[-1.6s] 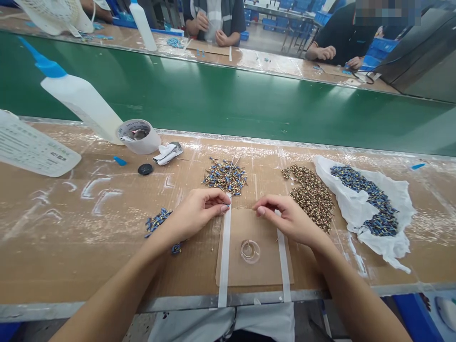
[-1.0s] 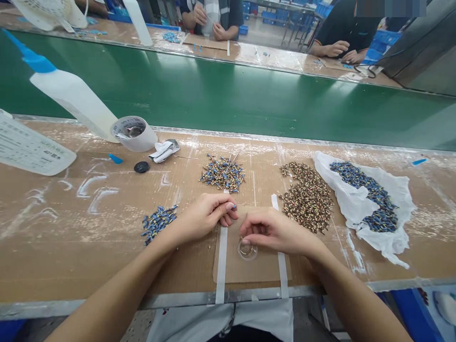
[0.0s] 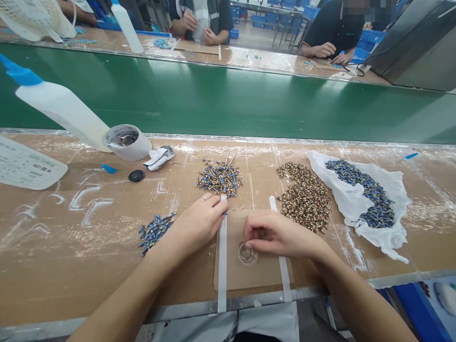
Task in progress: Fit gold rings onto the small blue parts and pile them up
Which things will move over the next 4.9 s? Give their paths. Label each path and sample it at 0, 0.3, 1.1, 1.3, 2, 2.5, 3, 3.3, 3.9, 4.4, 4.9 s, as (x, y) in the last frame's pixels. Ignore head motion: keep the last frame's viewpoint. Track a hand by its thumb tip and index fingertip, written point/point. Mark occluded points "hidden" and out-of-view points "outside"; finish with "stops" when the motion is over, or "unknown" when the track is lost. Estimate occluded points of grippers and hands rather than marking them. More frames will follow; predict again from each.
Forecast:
small blue part: (225, 213) (220, 213) (220, 208) (223, 209) (236, 212) (238, 215) (244, 221) stops
wooden toothpick: (246, 249) (246, 250) (245, 252) (244, 253) (249, 243) (250, 248) (253, 214) (253, 214) (251, 215) (251, 218) (264, 219)
left hand: (223, 213)/(222, 218) (217, 213)/(219, 218) (216, 211)/(221, 212) (221, 211)/(224, 214) (241, 217)/(235, 217) (241, 219)/(235, 220) (248, 228)/(242, 226) stops
right hand: (248, 249)/(251, 248) (247, 252)/(249, 253) (246, 254)/(248, 256) (245, 256)/(248, 258) (250, 240)/(254, 243) (249, 242)/(254, 246) (259, 211)/(260, 213) (256, 213)/(257, 215) (254, 217)/(257, 221) (254, 220)/(256, 223) (270, 214)/(271, 216)

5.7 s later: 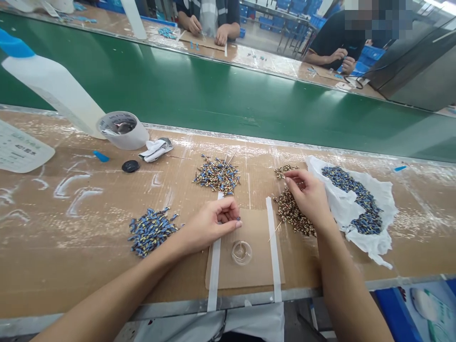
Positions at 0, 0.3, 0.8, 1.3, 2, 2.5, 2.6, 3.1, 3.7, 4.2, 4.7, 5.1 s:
small blue part: (239, 219) (240, 218) (241, 221) (240, 216) (238, 210) stops
small gold ring: hidden hidden (277, 180) (253, 197) (241, 207) stops
left hand: (243, 224)/(236, 223) (243, 223)/(237, 221) (242, 222)/(242, 223) (243, 221)/(244, 218) (241, 215)/(243, 219) (234, 212)/(234, 221) (234, 213)/(234, 221) (234, 216)/(232, 225) (235, 214)/(232, 227) (236, 215)/(230, 228) (239, 219)/(228, 231) (238, 219)/(226, 231)
right hand: (288, 180)/(283, 176) (283, 177)/(277, 176) (282, 182)/(279, 184) (256, 199)/(254, 197) (242, 210)/(243, 212) (239, 213)/(243, 216) (238, 214)/(243, 216) (238, 215)/(244, 218) (240, 210)/(241, 212) (242, 207)/(244, 223) (241, 210)/(249, 223) (240, 214)/(249, 224)

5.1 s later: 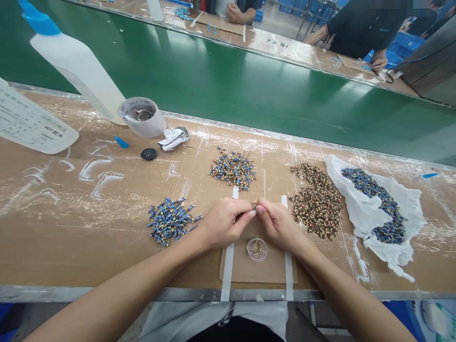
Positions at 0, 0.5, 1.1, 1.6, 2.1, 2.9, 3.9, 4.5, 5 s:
small blue part: (254, 207) (255, 207) (255, 207) (255, 207) (256, 203) (255, 203) (257, 204) (247, 192) (259, 204)
small gold ring: (255, 204) (257, 204) (256, 205) (257, 205) (260, 202) (258, 202) (259, 203) (249, 191) (262, 202)
left hand: (255, 214)/(243, 225) (254, 211)/(242, 219) (254, 212)/(241, 223) (256, 212)/(247, 223) (257, 207)/(252, 219) (257, 205)/(245, 224) (258, 210)/(250, 223) (246, 191)/(238, 205) (261, 208)/(247, 227)
right hand: (256, 208)/(264, 220) (259, 203)/(265, 218) (257, 205)/(262, 219) (256, 205)/(262, 219) (265, 197)/(265, 217) (261, 197)/(265, 218) (260, 199)/(264, 217) (269, 193)/(264, 217) (268, 194)/(263, 217)

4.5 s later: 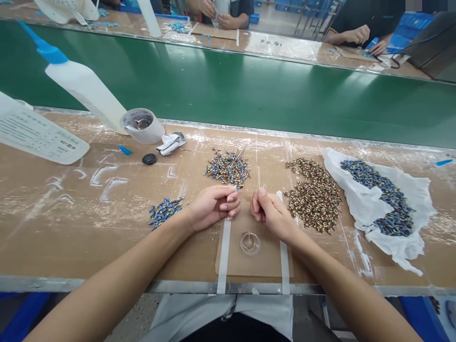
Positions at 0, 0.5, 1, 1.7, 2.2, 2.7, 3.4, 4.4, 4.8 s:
small blue part: (237, 189) (248, 200) (249, 202) (230, 176) (183, 202) hidden hidden hidden hidden
small gold ring: (239, 188) (251, 199) (250, 201) (232, 175) hidden hidden hidden hidden hidden
left hand: (237, 189)/(228, 202) (250, 204)/(237, 222) (252, 209)/(239, 221) (235, 179)/(228, 193) (188, 205)/(182, 205) (192, 197)/(189, 200) (219, 211)/(214, 214) (238, 208)/(245, 202) (243, 208)/(246, 207)
right hand: (258, 190)/(256, 213) (257, 191)/(255, 213) (251, 197)/(257, 216) (250, 194)/(249, 216) (249, 199)/(249, 217) (252, 197)/(254, 213) (299, 171)/(294, 169) (252, 228)/(250, 230) (243, 209)/(248, 214)

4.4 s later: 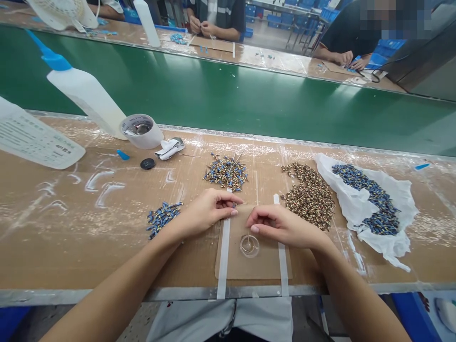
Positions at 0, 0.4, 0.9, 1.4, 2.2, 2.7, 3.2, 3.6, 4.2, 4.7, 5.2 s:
wooden toothpick: (249, 242) (249, 242) (249, 242) (249, 242) (249, 239) (260, 216) (253, 206) (252, 205) (251, 206) (261, 210) (253, 245)
small blue part: (235, 207) (242, 207) (242, 210) (241, 212) (242, 210) (245, 212) (246, 213) (245, 213) (245, 212) stops
left hand: (238, 211)/(244, 205) (242, 211)/(245, 210) (240, 212)/(243, 213) (248, 213)/(247, 217) (241, 213)/(241, 217) (244, 216)/(242, 221) (243, 216)/(240, 221) (243, 216)/(241, 221) (245, 215)/(240, 221) (245, 213)/(244, 217) (244, 212)/(244, 216)
right hand: (252, 230)/(250, 232) (243, 212)/(247, 217) (241, 211)/(244, 216) (244, 212)/(243, 214) (248, 239)/(253, 241) (263, 207)/(265, 210) (260, 202)/(261, 203) (256, 203)/(259, 206) (257, 204)/(259, 206) (268, 204)/(268, 206) (256, 246)/(254, 246)

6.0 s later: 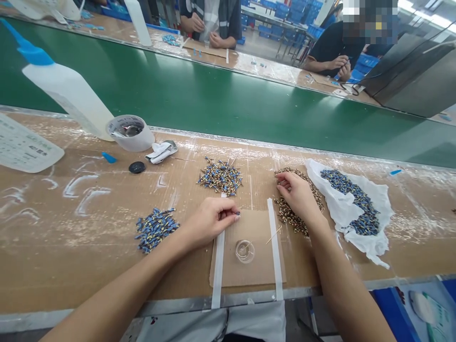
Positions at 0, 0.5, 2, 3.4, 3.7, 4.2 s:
small gold ring: hidden (276, 175) (246, 206) (244, 214) (244, 212) (244, 208)
right hand: (282, 186)/(275, 178) (282, 180)/(276, 176) (248, 209)/(245, 207) (245, 218)/(247, 221) (245, 217)/(248, 219) (245, 212)/(246, 212)

